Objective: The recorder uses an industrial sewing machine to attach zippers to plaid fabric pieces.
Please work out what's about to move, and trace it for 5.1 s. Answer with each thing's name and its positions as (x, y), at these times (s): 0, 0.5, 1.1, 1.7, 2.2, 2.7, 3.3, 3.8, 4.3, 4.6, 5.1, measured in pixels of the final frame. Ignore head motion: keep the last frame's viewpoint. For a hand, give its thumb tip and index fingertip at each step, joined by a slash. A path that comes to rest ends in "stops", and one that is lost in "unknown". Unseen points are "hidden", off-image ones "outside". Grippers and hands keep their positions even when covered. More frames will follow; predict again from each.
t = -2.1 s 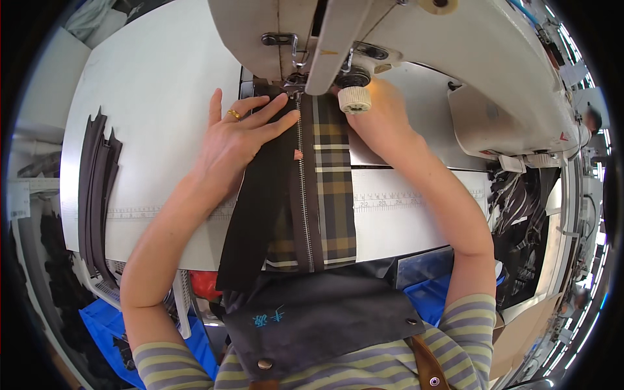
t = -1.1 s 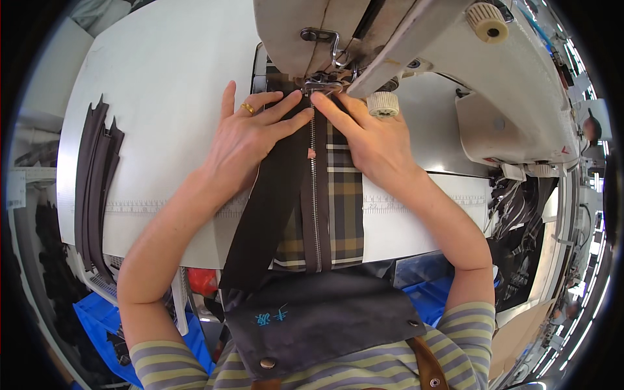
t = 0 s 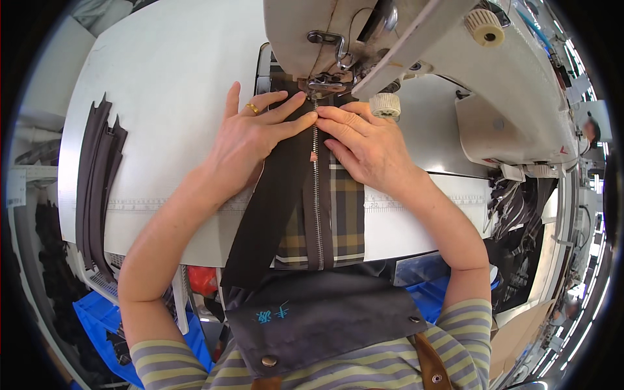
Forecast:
left hand: (281, 144)/(309, 111) (270, 251)/(292, 232) (265, 252)/(293, 233) (292, 261)/(299, 241) (294, 263)/(300, 241) (277, 263)/(299, 240) (282, 263)/(300, 241) (285, 262)/(301, 242) (279, 264)/(298, 245) (267, 267)/(295, 250) (297, 155)/(302, 121)
right hand: (331, 144)/(323, 121) (342, 269)/(320, 253) (342, 259)/(332, 249) (317, 276)/(312, 257) (317, 273)/(310, 256) (333, 277)/(326, 270) (338, 277)/(326, 269) (320, 280)/(315, 271) (336, 264)/(324, 247) (326, 266)/(313, 243) (328, 271)/(313, 253)

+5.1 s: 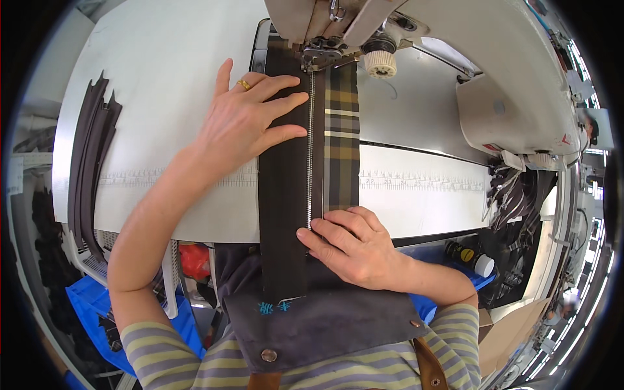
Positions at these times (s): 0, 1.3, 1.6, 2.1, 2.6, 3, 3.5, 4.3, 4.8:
plaid fabric panel with zipper and black strip: (310, 146) (311, 138) (312, 126) (312, 114) (309, 143) (306, 146) (302, 130) (299, 132) (297, 132)
left hand: (292, 129)/(298, 95) (295, 139)/(301, 96) (294, 142)/(305, 94) (292, 134)/(299, 95) (293, 123)/(305, 88) (287, 119)/(305, 101) (291, 91)/(303, 80) (294, 89)/(307, 80) (294, 89)/(300, 79)
right hand: (320, 251)/(305, 231) (316, 244)/(304, 216) (318, 230)/(304, 198) (319, 182)/(309, 151) (320, 131)/(308, 102) (329, 131)/(311, 111) (346, 104)/(338, 89) (333, 73)/(328, 78) (323, 75)/(320, 67)

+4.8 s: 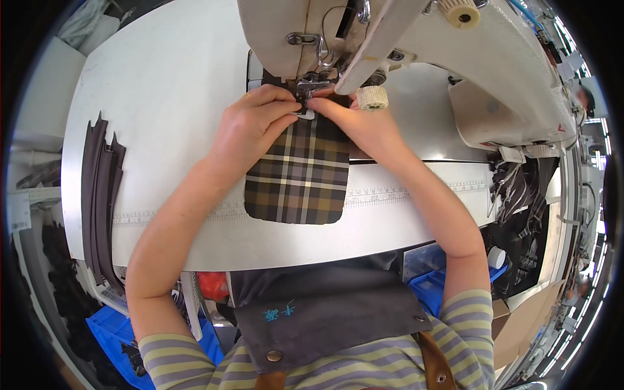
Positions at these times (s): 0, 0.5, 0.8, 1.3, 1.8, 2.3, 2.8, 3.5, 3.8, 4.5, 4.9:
plaid fabric panel with zipper and black strip: (299, 158) (299, 158) (298, 159) (297, 161) (281, 122) (304, 144) (291, 169) (295, 159) (302, 160) stops
left hand: (291, 116)/(296, 105) (290, 111)/(294, 102) (290, 112)/(293, 101) (290, 109)/(293, 100) (285, 98)/(289, 95) (286, 98)/(288, 95) (289, 99)/(291, 98) (290, 108)/(292, 103) (285, 113)/(294, 107) (276, 112)/(294, 107) (279, 113)/(294, 109)
right hand: (317, 99)/(313, 91) (313, 112)/(315, 103) (303, 111)/(310, 104) (311, 110)/(315, 102) (283, 157)/(277, 144) (314, 188)/(308, 167) (286, 205)/(270, 143) (309, 161)/(293, 128) (336, 125)/(310, 109) stops

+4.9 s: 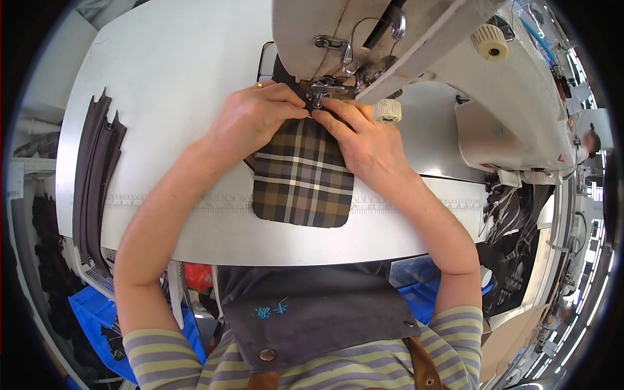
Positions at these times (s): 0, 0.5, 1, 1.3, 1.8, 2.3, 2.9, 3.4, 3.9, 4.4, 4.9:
plaid fabric panel with zipper and black strip: (304, 161) (306, 152) (306, 149) (306, 151) (305, 150) (306, 149) (306, 149) (298, 137) (203, 67) (240, 201) (301, 207)
right hand: (344, 132)/(318, 110) (344, 124)/(321, 106) (569, 147)/(573, 131) (577, 154)/(573, 149) (571, 168)/(564, 160) (571, 171)/(566, 162) (575, 187)/(571, 178) (386, 132)/(384, 123) (363, 136)/(360, 118) (296, 167)/(282, 161) (329, 167)/(324, 163)

